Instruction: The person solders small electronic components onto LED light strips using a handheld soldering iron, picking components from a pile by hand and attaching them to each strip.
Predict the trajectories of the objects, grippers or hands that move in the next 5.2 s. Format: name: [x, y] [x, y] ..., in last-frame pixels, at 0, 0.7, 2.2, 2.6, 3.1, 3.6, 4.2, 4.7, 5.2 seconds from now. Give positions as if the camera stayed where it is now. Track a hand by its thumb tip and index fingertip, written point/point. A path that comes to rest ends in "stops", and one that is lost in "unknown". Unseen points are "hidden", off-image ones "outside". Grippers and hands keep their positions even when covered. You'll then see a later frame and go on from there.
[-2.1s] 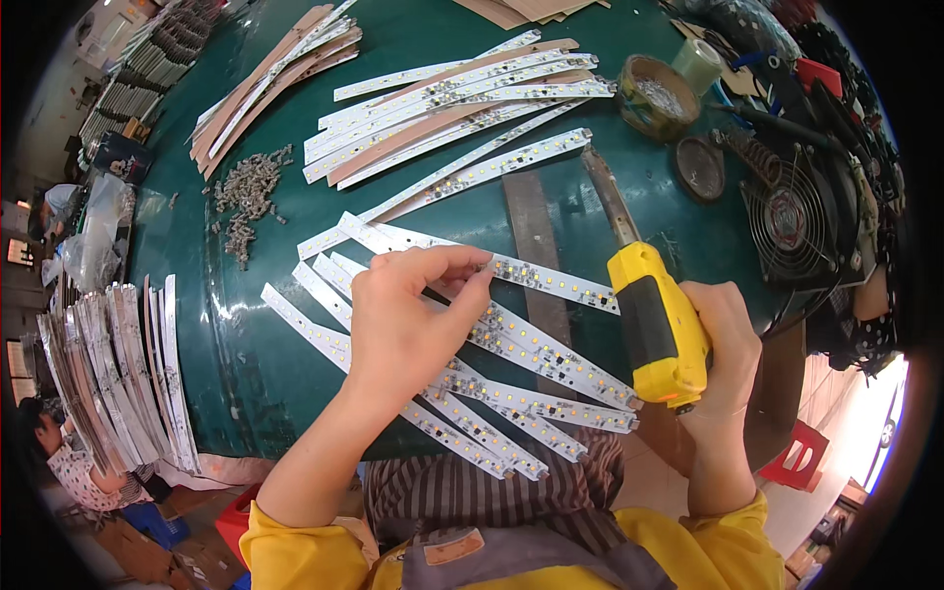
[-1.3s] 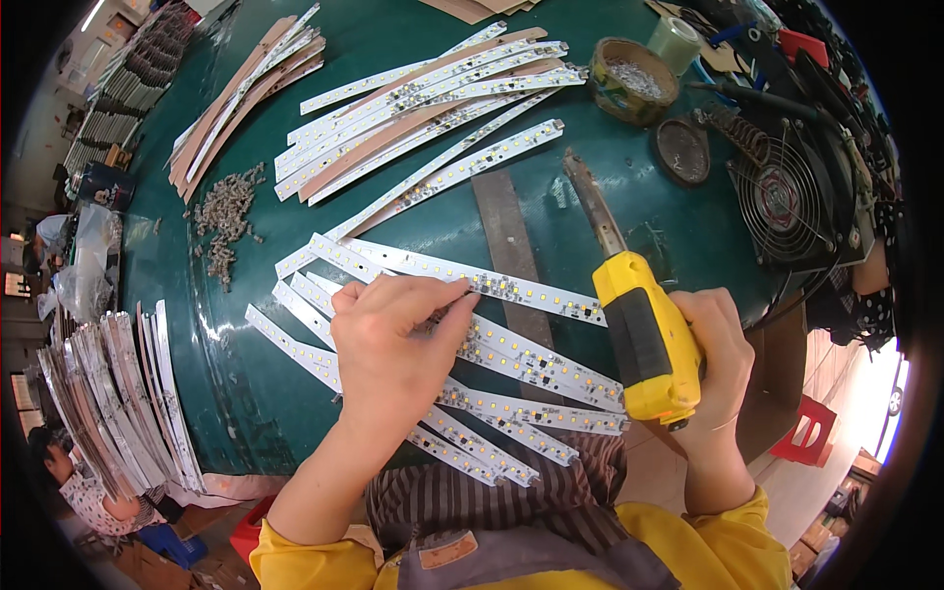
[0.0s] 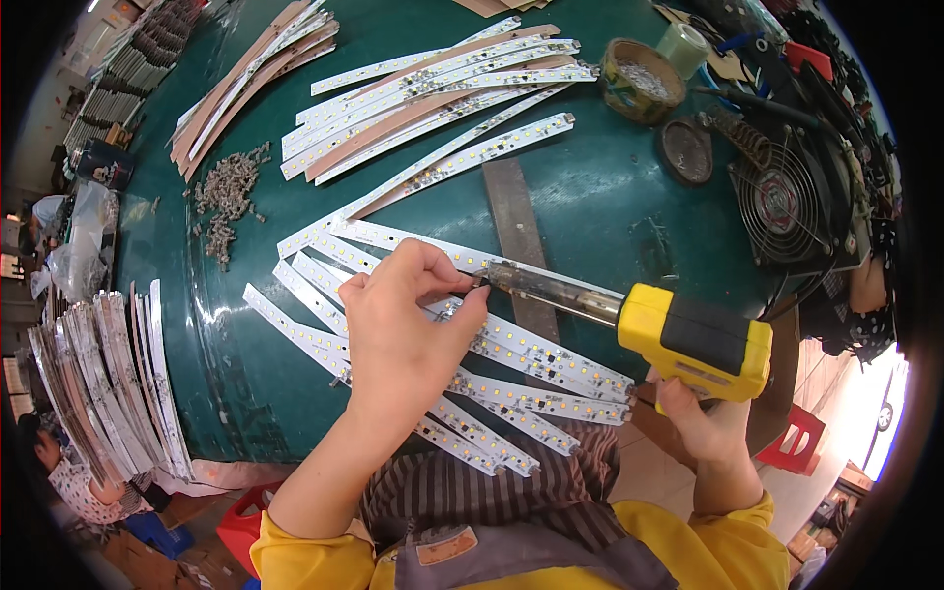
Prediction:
yellow soldering gun: [656, 324] [682, 313] [638, 379] [645, 398] [724, 316] [714, 314] [725, 304] [733, 327] [744, 322]
bunch of white LED strips: [465, 354] [465, 354] [429, 353] [392, 378] [176, 385] [187, 369] [164, 382] [169, 338] [157, 383]
white LED strip: [420, 167] [420, 167] [420, 167] [420, 167] [420, 167] [420, 167] [420, 167] [420, 167] [480, 135]
left hand: [469, 298]/[441, 286] [472, 293]/[452, 286] [545, 408]/[571, 397] [522, 460]/[531, 439] [219, 495]/[231, 482] [177, 435]/[197, 469] [217, 425]/[207, 427] [180, 405]/[172, 409] [414, 197]/[403, 155]
right hand: [653, 383]/[652, 343] [687, 376]/[686, 325] [591, 440]/[608, 409] [585, 451]/[612, 414] [665, 367]/[683, 333] [663, 364]/[682, 330] [678, 353]/[696, 320] [677, 375]/[701, 337] [688, 371]/[715, 335]

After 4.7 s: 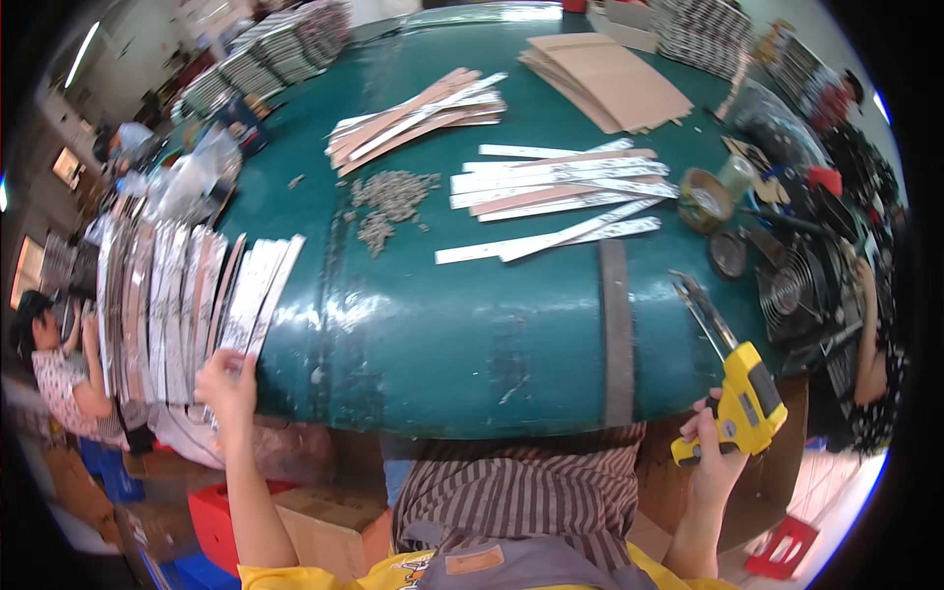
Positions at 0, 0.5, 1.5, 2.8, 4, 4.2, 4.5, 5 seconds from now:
yellow soldering gun: [743, 378] [752, 378] [763, 400] hidden [777, 391] [779, 393] [780, 392] [758, 384]
bunch of white LED strips: [261, 299] [253, 324] stops
white LED strip: [553, 242] [583, 233] [587, 220] [616, 313] [616, 313] [616, 313] [616, 313] [604, 328]
white LED strip: [580, 229] [599, 219] [550, 251] [567, 356] stops
bunch of white and copper-backed LED strips: [561, 180] [561, 180] [561, 180] [561, 180] [597, 254] [591, 282] [579, 277] [579, 277]
left hand: [243, 362]/[232, 362] [535, 252]/[534, 220] [497, 243]/[494, 238] [546, 279]/[537, 264] [566, 284]/[579, 237] [571, 305]/[590, 248] [545, 319]/[565, 285] [559, 411]/[580, 335]
right hand: [699, 413]/[719, 387] [708, 413]/[730, 389] [721, 427]/[737, 408] unknown

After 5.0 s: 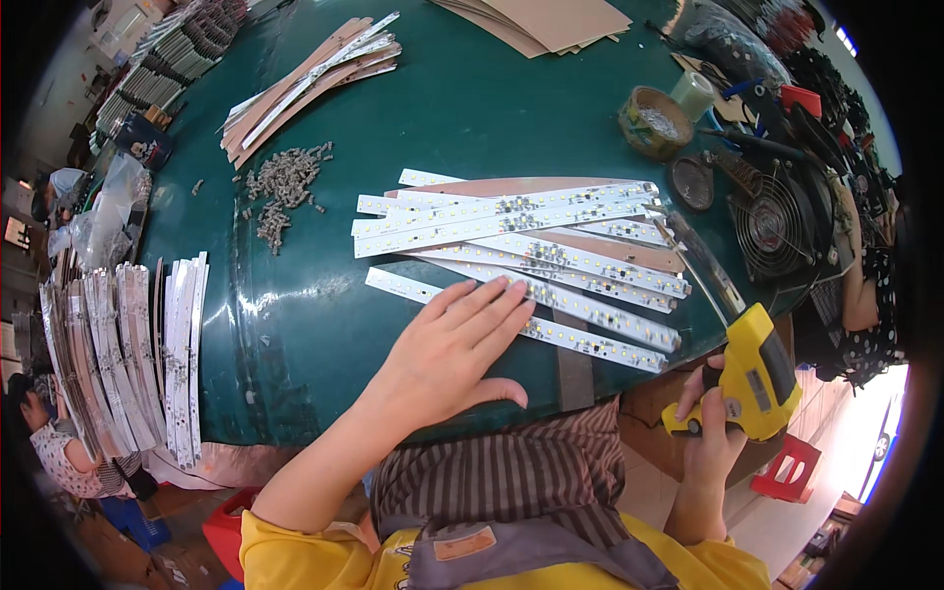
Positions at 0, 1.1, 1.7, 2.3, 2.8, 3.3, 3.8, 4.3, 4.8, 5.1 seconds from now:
yellow soldering gun: [751, 341] [708, 363] [676, 365] [671, 348] [674, 350] [675, 419] [660, 431] [651, 428] [640, 430] [631, 427]
white LED strip: [553, 296] [533, 308] stops
small electronic component: hidden hidden [593, 451] [590, 432] [589, 433] [502, 336] [502, 331] stops
left hand: [517, 393]/[527, 303] [329, 214]/[320, 217] [586, 472]/[576, 451] [572, 451]/[584, 431] [565, 450]/[581, 433] [489, 356]/[491, 347] [482, 350]/[489, 340] stops
right hand: [706, 390]/[713, 354] [660, 419]/[670, 379] [597, 452]/[617, 397] [589, 440]/[613, 382] [590, 443]/[614, 383] [622, 467]/[621, 446] [622, 479]/[624, 453] [616, 479]/[619, 451] [608, 474]/[612, 445] [604, 478]/[606, 451]

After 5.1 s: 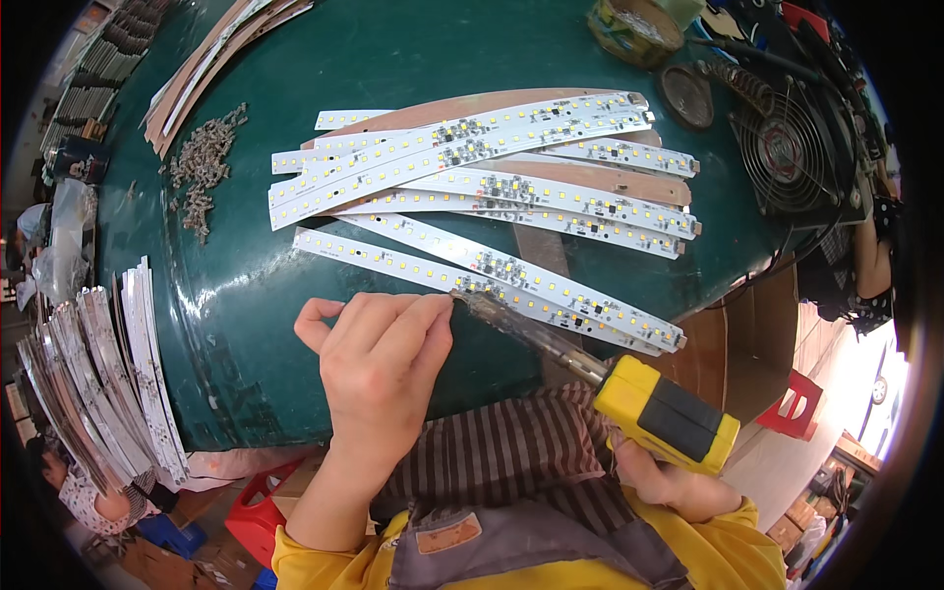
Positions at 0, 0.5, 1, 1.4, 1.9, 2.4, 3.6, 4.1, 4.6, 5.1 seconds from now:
yellow soldering gun: [631, 392] [637, 389] [649, 386] [649, 387] [688, 381] [750, 318] [744, 310] [743, 306] [737, 311] [732, 320]
double-width white LED strip: [454, 147] [454, 147] [454, 147] [454, 147] [454, 147] [454, 147] [512, 167] [503, 127] stops
small electronic component: [451, 295] [450, 298] [447, 299] [450, 299] [452, 298] [432, 316] [433, 327] stops
left hand: [438, 319]/[441, 305] [435, 317]/[438, 306] [442, 317]/[440, 309] [436, 318]/[442, 306] [446, 322]/[448, 309] [439, 326]/[436, 313] [351, 274]/[350, 253] [411, 250]/[419, 221] [456, 293]/[459, 268] [463, 281]/[451, 263]
right hand: [602, 452]/[604, 421] [609, 453]/[607, 417] [628, 446]/[614, 421] [628, 444]/[618, 414] [655, 445]/[633, 398] [660, 367]/[707, 313] [664, 357]/[689, 323] [658, 355]/[694, 314] [649, 365]/[687, 322] [643, 380]/[672, 333]

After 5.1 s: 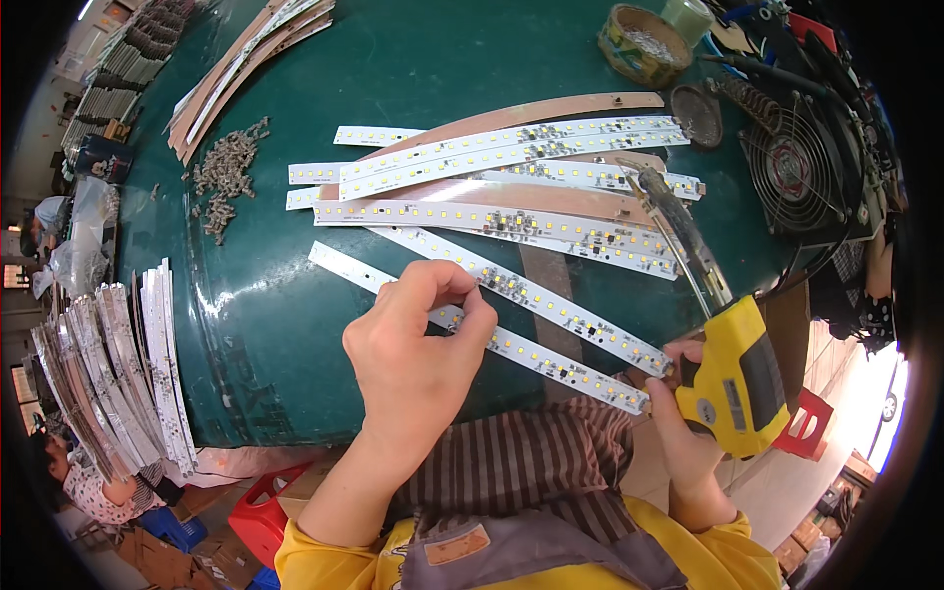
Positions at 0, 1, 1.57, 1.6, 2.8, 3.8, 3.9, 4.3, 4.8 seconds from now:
yellow soldering gun: [735, 339] [662, 360] [734, 365] [734, 364] [729, 351] [731, 276] [737, 289] [707, 302] [700, 306]
white LED strip: [507, 285] [511, 284] [511, 284] [511, 284] [483, 310] [491, 322] stops
white LED strip: [491, 338] [491, 338] [491, 338] [491, 338] [467, 332] [492, 363] stops
white LED strip: hidden hidden hidden hidden [519, 223] [513, 250] [513, 264] stops
small electronic component: [478, 288] [481, 287] [484, 287] [483, 286] [457, 307] [457, 307] hidden hidden hidden
small electronic component: hidden hidden hidden hidden hidden hidden [482, 283] [496, 277] [497, 268]
left hand: [471, 296]/[460, 278] [467, 298]/[448, 261] [469, 300]/[447, 262] [470, 300]/[448, 263] [221, 242]/[216, 238] [413, 294]/[404, 265] [466, 299]/[460, 276] [483, 294]/[480, 276] [481, 298]/[495, 279]
right hand: [645, 397]/[674, 351] [641, 428]/[646, 388] [666, 427]/[679, 392] [664, 417]/[681, 383] [634, 409]/[673, 361] [681, 317]/[706, 286] [676, 328]/[704, 299] [672, 340]/[685, 316] [669, 348]/[683, 322]

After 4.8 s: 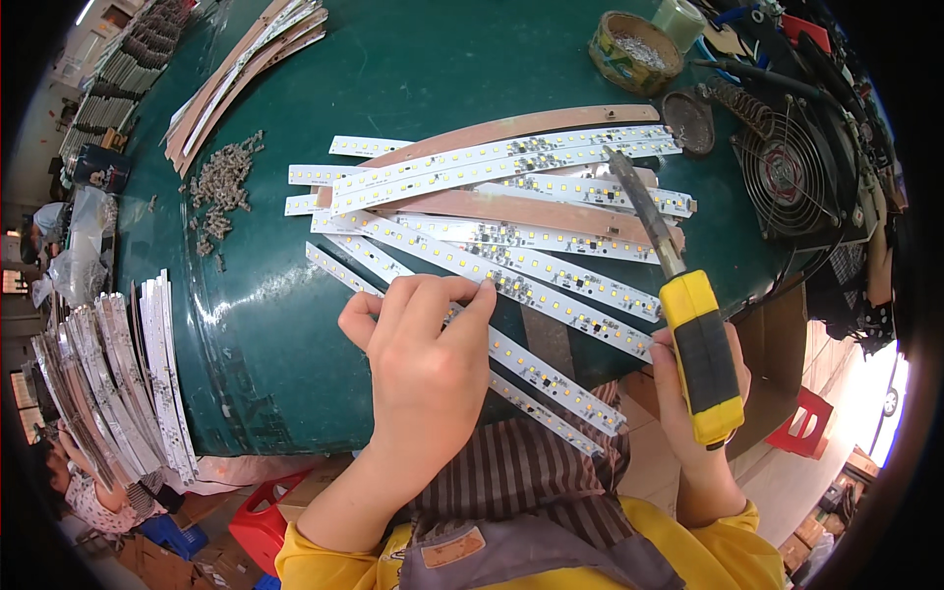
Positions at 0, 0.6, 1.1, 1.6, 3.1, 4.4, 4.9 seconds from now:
yellow soldering gun: [692, 314] [668, 371] [672, 363] [700, 363] [700, 364] [744, 331] [708, 342]
white LED strip: [506, 283] [497, 277] [497, 277] [497, 277] [460, 311] [457, 327] [457, 327]
small electronic component: hidden hidden hidden hidden [222, 257] [278, 220] [616, 396]
left hand: [473, 311]/[486, 293] [475, 304]/[439, 257] [472, 299]/[441, 256] [475, 300]/[442, 260] [220, 266]/[207, 267] [285, 249]/[285, 236] [593, 422]/[603, 394]
right hand: [661, 356]/[675, 331] [641, 433]/[646, 399] [644, 425]/[648, 388] [661, 426]/[666, 382] [628, 420]/[652, 384] [648, 404]/[690, 343] [608, 402]/[641, 365]

